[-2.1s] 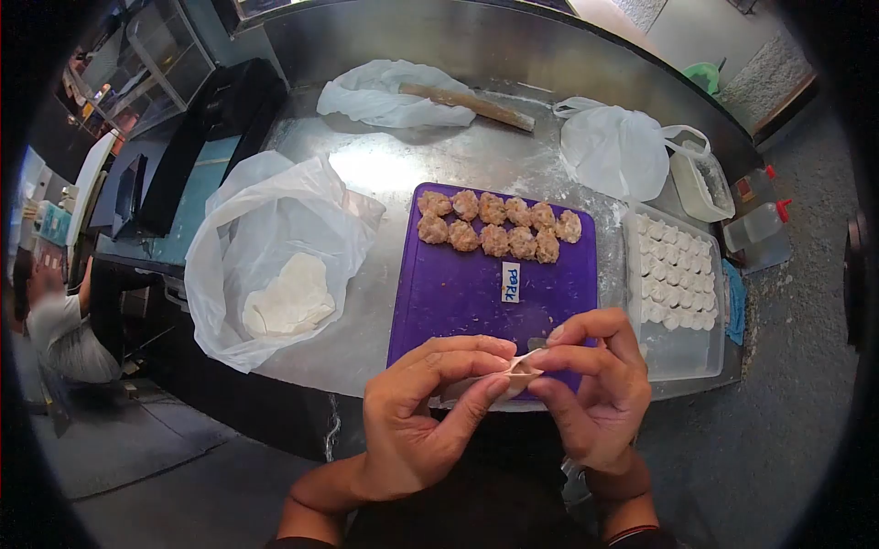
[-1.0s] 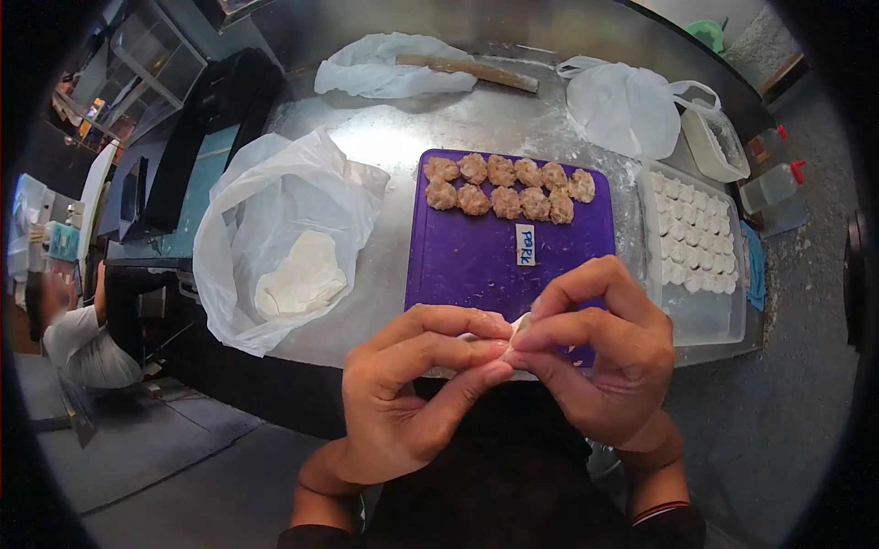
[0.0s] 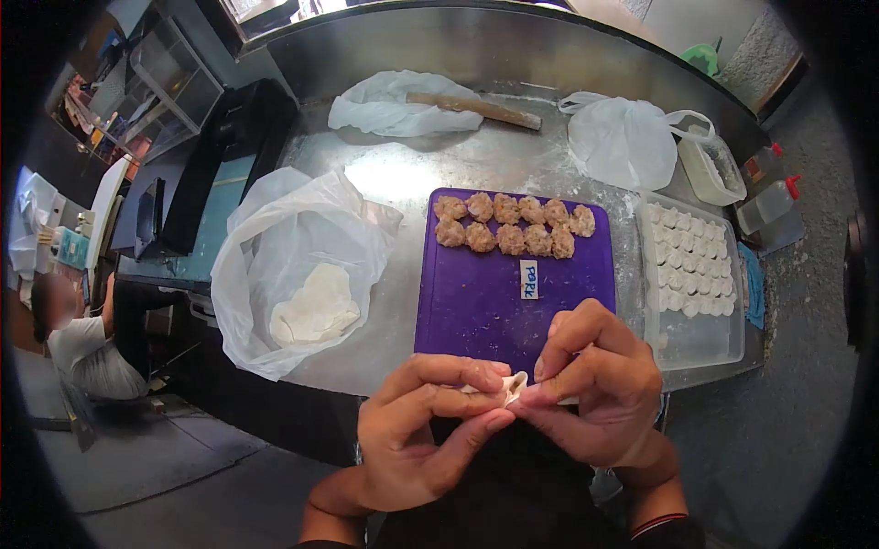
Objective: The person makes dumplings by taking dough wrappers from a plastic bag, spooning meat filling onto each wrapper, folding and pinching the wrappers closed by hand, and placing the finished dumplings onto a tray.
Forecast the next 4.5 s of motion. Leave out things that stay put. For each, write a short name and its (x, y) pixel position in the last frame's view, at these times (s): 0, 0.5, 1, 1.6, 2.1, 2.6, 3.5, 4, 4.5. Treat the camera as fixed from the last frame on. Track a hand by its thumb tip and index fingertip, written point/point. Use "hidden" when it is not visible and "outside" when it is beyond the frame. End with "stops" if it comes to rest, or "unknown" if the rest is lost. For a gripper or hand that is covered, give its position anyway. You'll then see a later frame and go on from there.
white pleated dumpling: (511, 391) (503, 410) (496, 397) (510, 366) (520, 363) (542, 389) (560, 385) (553, 408) (540, 412)
left hand: (504, 413)/(500, 403) (506, 416)/(498, 400) (527, 417)/(499, 363) (518, 400)/(493, 361) (524, 396)/(508, 361) (529, 422)/(516, 402) (550, 392)/(549, 375) (529, 422)/(522, 399) (532, 428)/(521, 409)
right hand: (513, 405)/(528, 388) (507, 420)/(509, 395) (529, 407)/(531, 381) (534, 379)/(554, 357) (539, 377)/(563, 354) (562, 380)/(578, 364) (576, 394)/(595, 370) (566, 398)/(584, 381) (546, 412)/(565, 397)

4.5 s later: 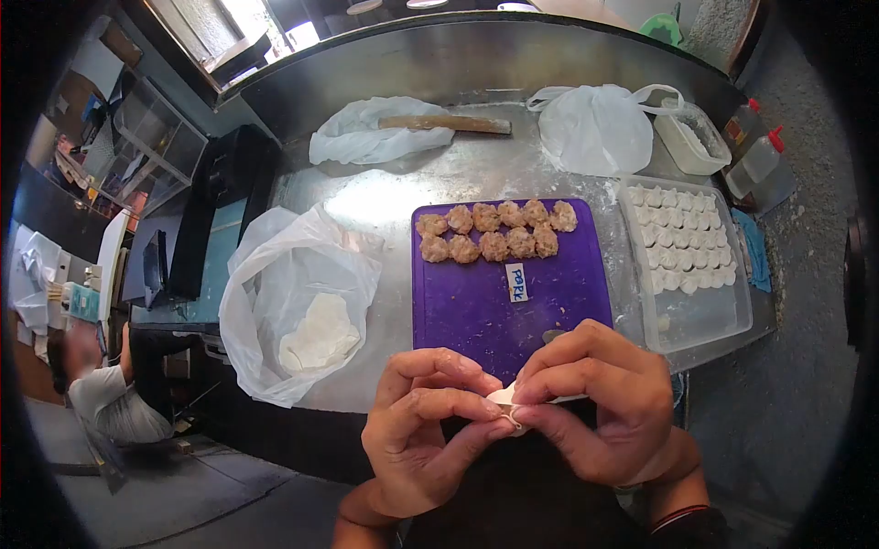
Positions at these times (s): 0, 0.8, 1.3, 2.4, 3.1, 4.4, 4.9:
white pleated dumpling: (510, 409) (531, 410) (535, 405) (514, 396) (694, 306) (671, 298) (649, 297)
left hand: (510, 426)/(490, 408) (517, 433)/(506, 411) (523, 421)/(520, 398) (517, 415)/(511, 366) (530, 391)/(527, 354) (543, 396)/(538, 370) (292, 334)/(298, 321)
right hand: (515, 408)/(527, 393) (534, 408)/(551, 392) (532, 439)/(543, 415) (547, 403)/(544, 376) (691, 319)/(695, 312) (667, 304)/(668, 294) (717, 309)/(710, 300)

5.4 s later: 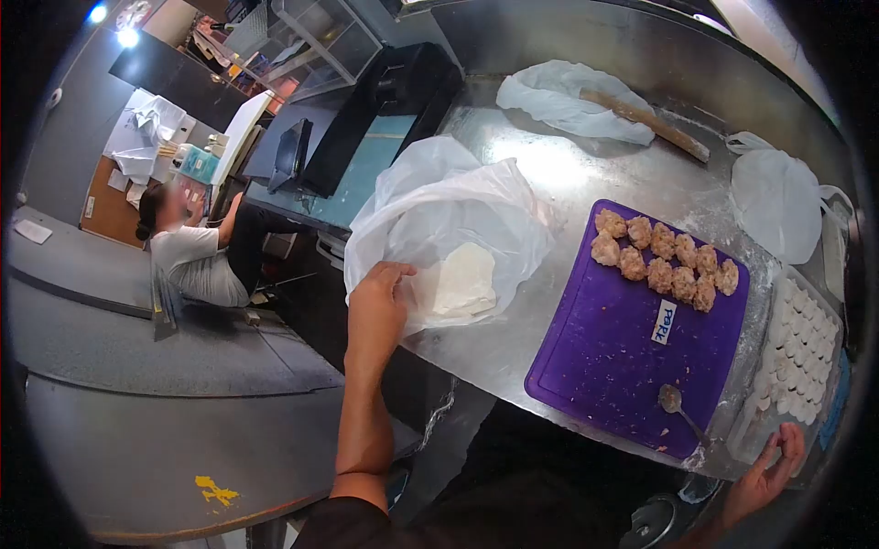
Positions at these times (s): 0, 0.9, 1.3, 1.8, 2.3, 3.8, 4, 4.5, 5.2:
round dough wrapper / dumpling: hidden (434, 281) (444, 277) (412, 237) (545, 330) (643, 359) (631, 349) (627, 347) (650, 375)
metal spoon: (677, 408) (677, 408) (677, 408) (677, 407) (734, 327) (668, 364) (653, 370) (676, 353) (697, 387)
ball of meat filling: (705, 294) (705, 294) (705, 294) (705, 294) (705, 294) (639, 361) (626, 343) (623, 346) (641, 371)
left hand: (402, 282)/(408, 268) (423, 267)/(427, 254) (444, 271)/(443, 256) (419, 238)/(417, 229) (536, 308)/(546, 290) (628, 379)/(654, 330) (619, 367)/(639, 319) (614, 364)/(635, 319) (634, 347)/(656, 339)
right hand: (780, 436)/(788, 422) (761, 427)/(764, 417) (737, 433)/(743, 419) (691, 421)/(699, 418) (747, 339)/(750, 335) (686, 388)/(688, 376) (674, 387)/(673, 378) (686, 378)/(687, 369) (655, 413)/(655, 401)

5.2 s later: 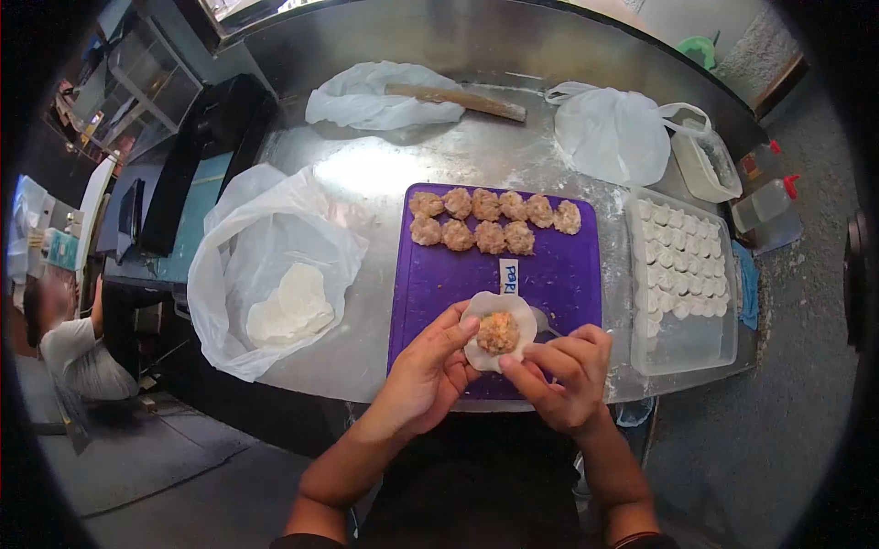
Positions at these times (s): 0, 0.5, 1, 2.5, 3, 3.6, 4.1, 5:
round dough wrapper / dumpling: (499, 332) (503, 353) (523, 362) (522, 384) (525, 388) (517, 392) (517, 402) (519, 428)
ball of meat filling: (497, 332) (501, 354) hidden hidden hidden hidden hidden hidden
left hand: (466, 310)/(494, 296) (480, 327)/(494, 322) (497, 375)/(515, 344) (507, 402)/(511, 382) (506, 390)/(505, 379) (509, 418)/(506, 399) (502, 399)/(498, 390) (520, 442)/(507, 429)
right hand: (524, 366)/(515, 355) (516, 383)/(510, 370) (517, 364)/(532, 350) (514, 392)/(535, 374) (532, 395)/(542, 375) (513, 397)/(530, 388) (528, 400)/(538, 387) (524, 446)/(532, 420)

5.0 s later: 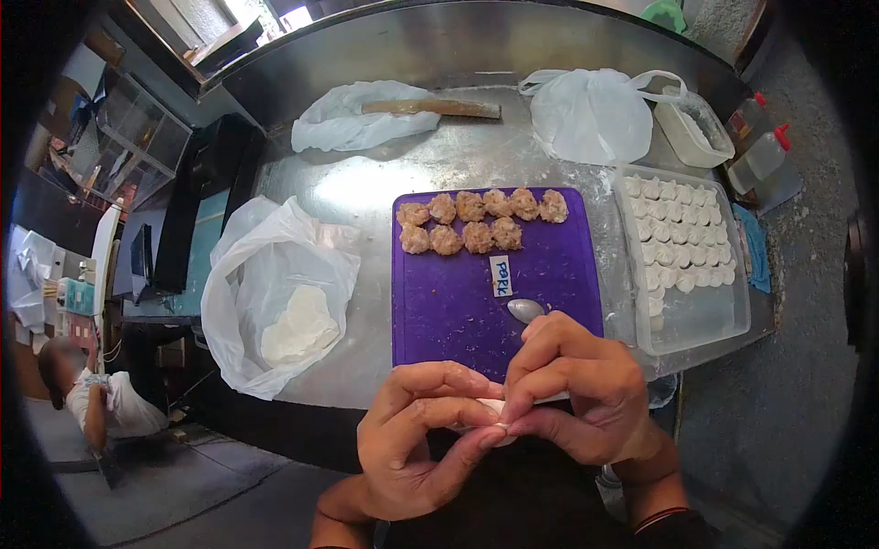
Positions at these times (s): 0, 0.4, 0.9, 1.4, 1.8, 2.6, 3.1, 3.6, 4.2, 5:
round dough wrapper / dumpling: (494, 419) (500, 424) (512, 403) (511, 412) (526, 398) (538, 403) (536, 398) (568, 421) (549, 420) (560, 412)
left hand: (500, 432)/(485, 421) (502, 431)/(492, 412) (498, 433)/(476, 393) (513, 438)/(505, 419) (528, 412)/(523, 394) (535, 422)/(537, 402) (538, 410)/(539, 393) (546, 430)/(551, 407) (556, 433)/(544, 405) (565, 424)/(570, 379)
right hand: (501, 436)/(503, 409) (516, 425)/(520, 403) (531, 412)/(534, 381) (533, 411)/(548, 385) (547, 410)/(566, 381) (554, 397)/(573, 380) (561, 435)/(576, 407) (580, 419)/(595, 398) (561, 441)/(580, 420) (567, 433)/(581, 418)

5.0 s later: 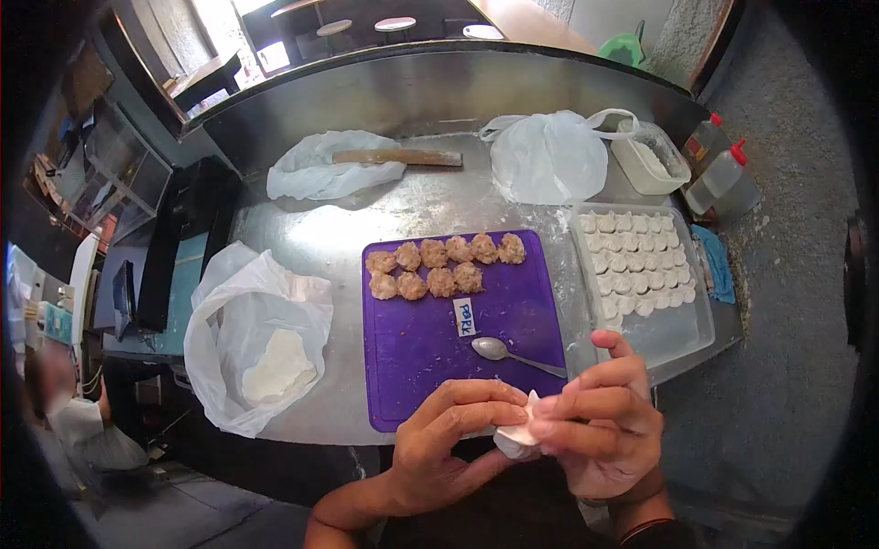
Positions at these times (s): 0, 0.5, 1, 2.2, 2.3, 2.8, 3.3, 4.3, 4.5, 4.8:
round dough wrapper / dumpling: (519, 434) (519, 423) (649, 351) (643, 316) (640, 317) (631, 321) (607, 330) stops
left hand: (524, 444)/(521, 404) (512, 444)/(506, 397) (514, 430)/(506, 388) (505, 422)/(496, 393) (504, 423)/(495, 394) (493, 421)/(485, 393) (281, 376)/(285, 361) (281, 329)/(277, 322) (283, 330)/(277, 322) (274, 347)/(276, 336)
right hand: (524, 450)/(530, 435) (530, 435)/(528, 410) (631, 365)/(632, 363) (632, 325)/(636, 314) (623, 330)/(626, 319) (621, 328)/(622, 322) (664, 331)/(663, 318) (611, 349)/(610, 344) (607, 352)/(605, 346) (604, 353)/(603, 349)

